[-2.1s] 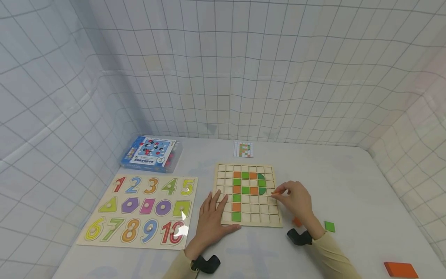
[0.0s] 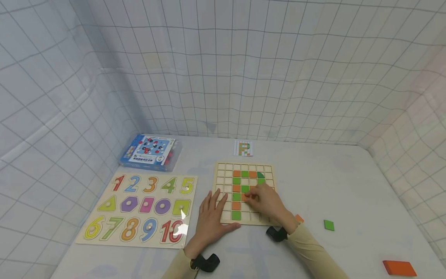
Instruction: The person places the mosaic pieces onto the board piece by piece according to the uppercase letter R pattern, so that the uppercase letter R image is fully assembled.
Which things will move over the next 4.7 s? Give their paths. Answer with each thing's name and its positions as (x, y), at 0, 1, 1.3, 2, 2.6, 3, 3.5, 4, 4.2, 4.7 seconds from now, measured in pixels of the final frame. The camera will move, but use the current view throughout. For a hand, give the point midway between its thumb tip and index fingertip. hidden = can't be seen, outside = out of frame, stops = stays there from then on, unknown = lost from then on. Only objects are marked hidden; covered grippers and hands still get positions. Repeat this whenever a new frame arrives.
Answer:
right hand: (238, 199) (268, 184) (285, 186) (312, 194) (314, 204) (315, 212) (317, 219) (319, 223) (320, 224) (320, 227)

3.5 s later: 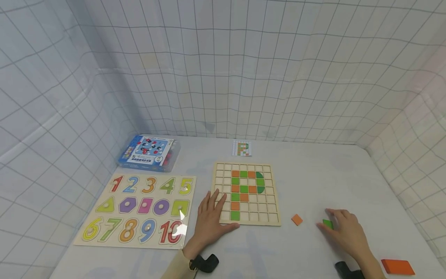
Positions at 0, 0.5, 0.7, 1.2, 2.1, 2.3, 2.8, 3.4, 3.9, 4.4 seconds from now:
green square mosaic tile: (328, 224) (328, 224) (328, 224) (328, 223) (319, 220) (303, 212) (266, 202) (253, 205) stops
right hand: (315, 219) (318, 223) (318, 224) (319, 226) (311, 223) (297, 215) (260, 204) (247, 205) stops

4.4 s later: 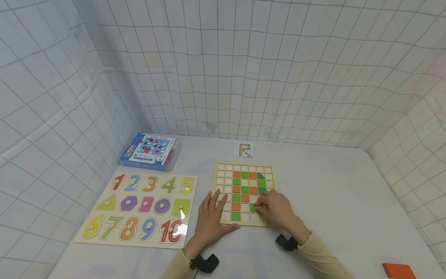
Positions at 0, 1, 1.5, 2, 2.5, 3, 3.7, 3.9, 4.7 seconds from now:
orange square mosaic tile: (298, 222) (298, 222) (298, 222) (298, 222) (298, 222) (298, 221) (298, 221) (298, 219) (273, 215)
right hand: (247, 208) (258, 199) (275, 198) (283, 207) (286, 215) (288, 220) (288, 222) (288, 221) (264, 216)

